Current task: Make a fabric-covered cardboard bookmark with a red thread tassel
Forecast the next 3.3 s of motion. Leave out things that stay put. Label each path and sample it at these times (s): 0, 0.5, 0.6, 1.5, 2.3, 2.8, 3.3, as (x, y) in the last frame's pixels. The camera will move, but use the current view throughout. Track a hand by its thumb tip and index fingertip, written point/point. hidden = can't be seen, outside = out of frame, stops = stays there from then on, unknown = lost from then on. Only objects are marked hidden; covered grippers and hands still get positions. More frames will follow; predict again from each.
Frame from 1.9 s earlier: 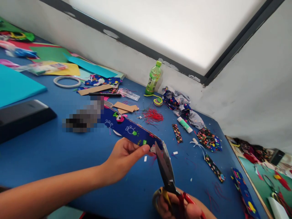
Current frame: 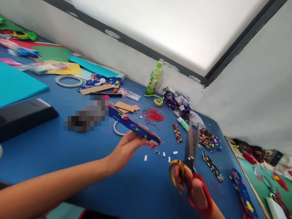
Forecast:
scissors with red and yellow handles: (190, 162) (176, 148) stops
blue patterned fabric bookmark with red tassel: (135, 126) (149, 130) (156, 141) (266, 160) (240, 187) (237, 182) (244, 189)
left hand: (151, 139)/(149, 136) (151, 132)/(154, 143) (156, 142)/(158, 157) (160, 186)/(158, 193) (157, 203)/(158, 199) unknown
right hand: (198, 179)/(174, 175) (181, 154)/(182, 147) (177, 155)/(177, 145) (272, 163)/(272, 158) (237, 180)/(239, 177) (235, 182)/(241, 180) (240, 188)/(243, 183)

